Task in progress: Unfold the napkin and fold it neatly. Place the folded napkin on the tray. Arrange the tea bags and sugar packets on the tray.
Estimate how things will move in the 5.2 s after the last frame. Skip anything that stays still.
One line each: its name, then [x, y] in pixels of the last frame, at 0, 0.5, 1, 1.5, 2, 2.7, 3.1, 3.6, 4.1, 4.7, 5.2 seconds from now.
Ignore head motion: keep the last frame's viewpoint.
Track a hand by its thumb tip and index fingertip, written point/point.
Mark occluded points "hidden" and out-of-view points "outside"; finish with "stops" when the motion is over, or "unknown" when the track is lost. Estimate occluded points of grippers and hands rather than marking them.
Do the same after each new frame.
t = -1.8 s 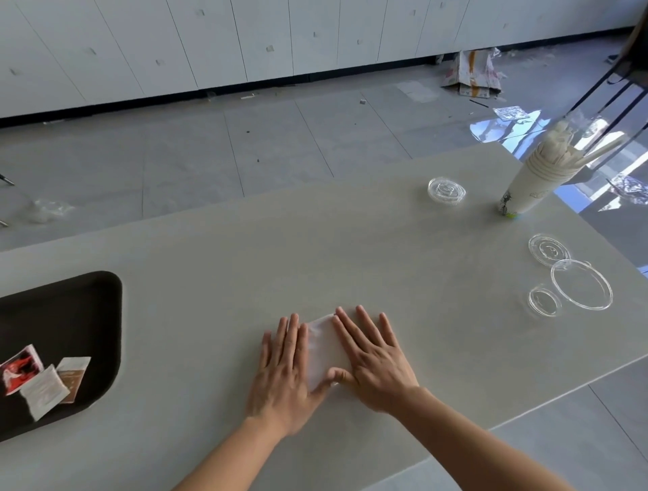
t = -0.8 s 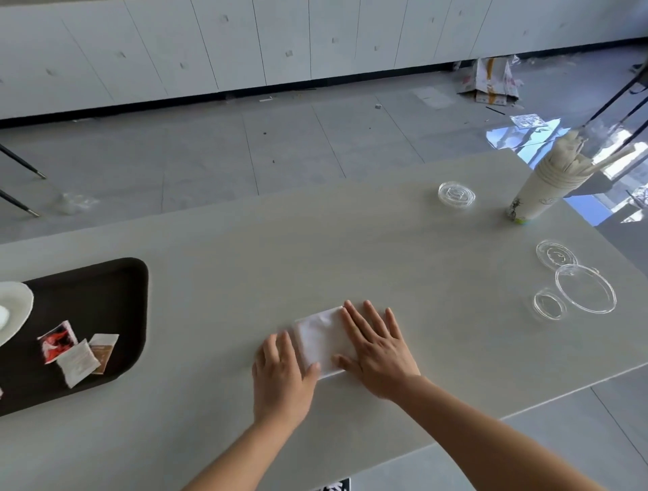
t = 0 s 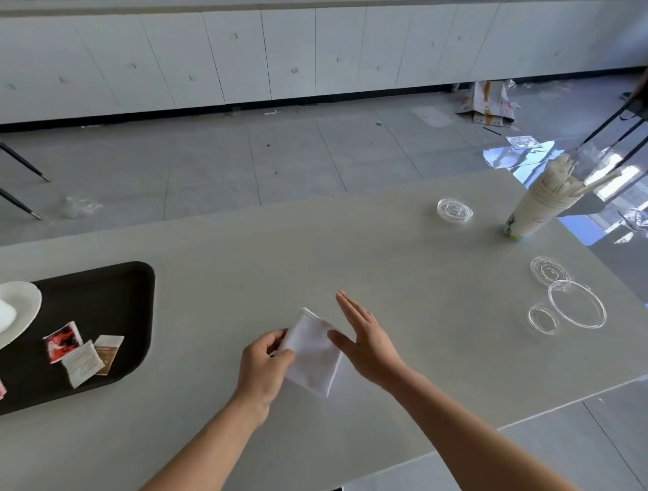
white folded napkin: [312, 352] [239, 349] [133, 347] [85, 314] [91, 291] [101, 291] stops
red and black tea bag: [63, 342] [63, 342] [63, 342] [63, 342] [63, 342] [63, 342] [63, 342] [63, 342] [54, 345] [36, 367] [9, 382]
left hand: [291, 357]/[300, 339] [227, 364]/[232, 348] [121, 370]/[114, 346] [57, 338]/[57, 313] [65, 306]/[66, 291] [77, 306]/[78, 294] [84, 311]/[81, 296] [49, 344]/[48, 320] outside outside outside
right hand: [330, 330]/[339, 293] [265, 343]/[262, 345] [168, 354]/[160, 341] [124, 324]/[115, 317] [118, 297]/[120, 292] [125, 294]/[131, 286] [125, 294]/[134, 273] [126, 300]/[127, 289] [38, 352]/[41, 345] [35, 386]/[25, 374] [23, 395]/[14, 383]

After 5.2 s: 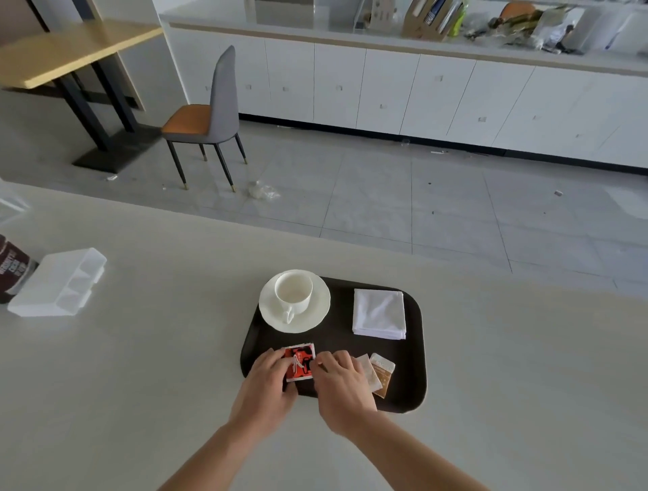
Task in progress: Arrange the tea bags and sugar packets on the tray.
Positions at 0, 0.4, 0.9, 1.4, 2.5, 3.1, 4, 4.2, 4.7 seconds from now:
red and black tea bag: [301, 361] [300, 362] [298, 362] [298, 361] [304, 364] [312, 364] [315, 366] [315, 366] [297, 364]
white-backed brown sugar packet: [369, 374] [369, 374] [365, 373] [370, 376] [348, 371] [338, 370] stops
brown sugar packet with white top: [382, 374] [382, 367] hidden hidden [343, 384] hidden hidden hidden hidden
left hand: [289, 382]/[295, 356] [289, 392]/[295, 370] [289, 384]/[295, 360] [288, 385]/[295, 359] [300, 373]/[303, 358] [309, 372]/[312, 350] [315, 364]/[307, 339] [313, 366]/[310, 343] [294, 362]/[294, 340]
right hand: [322, 385]/[312, 368] [386, 378]/[384, 372] [364, 374]/[377, 369] [377, 366]/[388, 368] [356, 369]/[364, 364] [341, 368]/[351, 363] [342, 370]/[352, 355] stops

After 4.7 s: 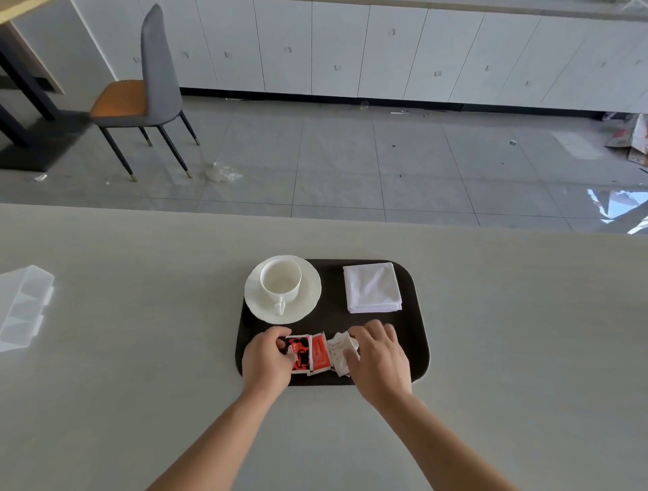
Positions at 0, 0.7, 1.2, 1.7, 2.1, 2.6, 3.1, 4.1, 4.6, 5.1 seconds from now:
red and black tea bag: [297, 353] [276, 351] [276, 349] [301, 349] [305, 349] stops
red tea bag: [319, 352] [314, 354] [307, 347] [313, 351] [315, 350] hidden hidden hidden hidden hidden
white-backed brown sugar packet: [342, 353] hidden hidden [343, 352] [341, 352] [349, 348] [342, 344] [363, 348] [346, 359] [349, 359]
left hand: [293, 353]/[290, 330] [273, 353]/[267, 331] [271, 352]/[266, 330] [295, 348]/[292, 327] [299, 354]/[297, 331] [319, 364]/[303, 325] stops
right hand: [345, 351]/[349, 331] [316, 349]/[312, 326] [288, 356]/[307, 326] [359, 344]/[354, 335] [342, 355]/[350, 337] [355, 349]/[352, 346] [328, 358]/[341, 332] [370, 350]/[362, 324] [357, 351]/[364, 344] [353, 344]/[353, 339]

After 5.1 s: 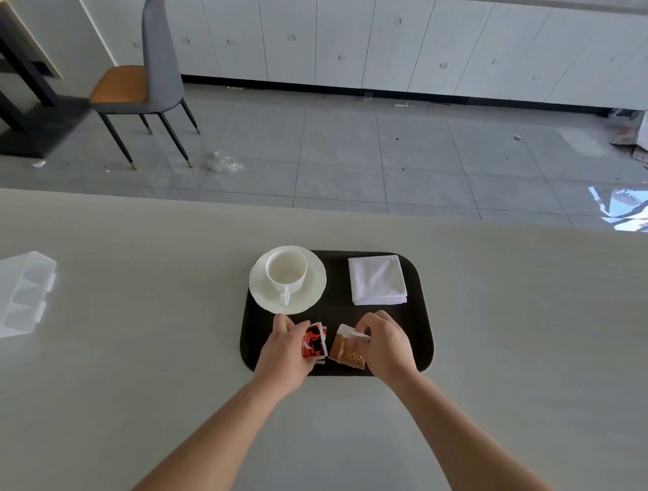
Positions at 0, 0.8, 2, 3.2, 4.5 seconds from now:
red and black tea bag: [314, 341] [310, 342] [345, 346] [334, 342] [342, 345]
white-backed brown sugar packet: [353, 350] [338, 346] [375, 344] [375, 348] [378, 349]
brown sugar packet with white top: [341, 344] hidden [368, 338] [364, 343] [364, 343]
left hand: [320, 357]/[308, 316] [299, 341]/[294, 319] [341, 341]/[327, 318] [331, 338]/[317, 316] [333, 340]/[321, 322]
right hand: [357, 336]/[357, 331] [344, 337]/[351, 320] [378, 335]/[374, 329] [378, 339]/[374, 315] [384, 338]/[391, 316]

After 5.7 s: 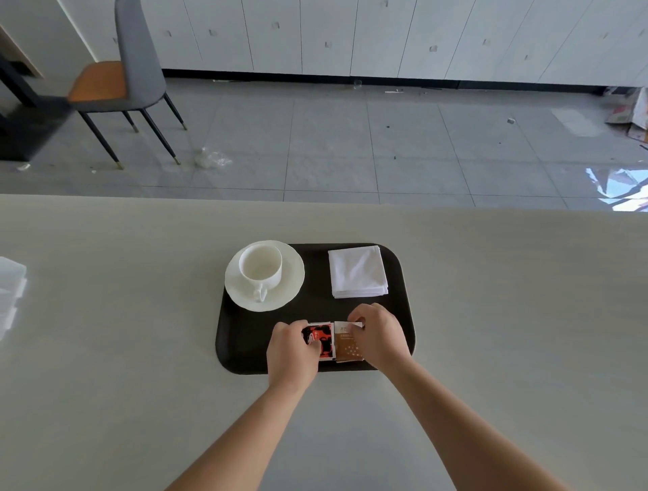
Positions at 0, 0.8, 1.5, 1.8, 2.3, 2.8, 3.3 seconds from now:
left hand: [314, 335]/[304, 317] [316, 330]/[310, 309] [319, 330]/[312, 311] [321, 329]/[319, 317] [308, 336]/[299, 316] [302, 344]/[299, 320] [307, 345]/[302, 319]
right hand: [352, 321]/[350, 314] [358, 326]/[351, 319] [350, 327]/[348, 311] [347, 321]/[343, 321] [366, 334]/[369, 324] [378, 336]/[371, 319] [377, 338]/[363, 332]

